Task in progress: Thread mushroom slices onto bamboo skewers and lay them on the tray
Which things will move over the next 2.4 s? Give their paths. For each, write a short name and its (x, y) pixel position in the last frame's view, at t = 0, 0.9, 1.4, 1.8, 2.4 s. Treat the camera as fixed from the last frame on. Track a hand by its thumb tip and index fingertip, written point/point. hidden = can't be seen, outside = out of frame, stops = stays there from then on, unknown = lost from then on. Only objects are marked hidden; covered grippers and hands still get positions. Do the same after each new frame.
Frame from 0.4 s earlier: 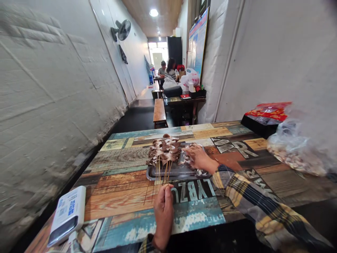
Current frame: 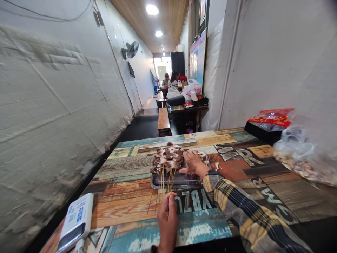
pile of loose mushroom slices: (199, 160) (204, 166) stops
left hand: (174, 196)/(176, 196) (186, 186)/(188, 189) (185, 184)/(186, 181) (180, 208)/(176, 200) (171, 219)/(167, 207)
right hand: (182, 171)/(182, 152) (215, 194)/(208, 187) (226, 197)/(220, 191) (231, 183)/(225, 178) (222, 163)/(218, 160)

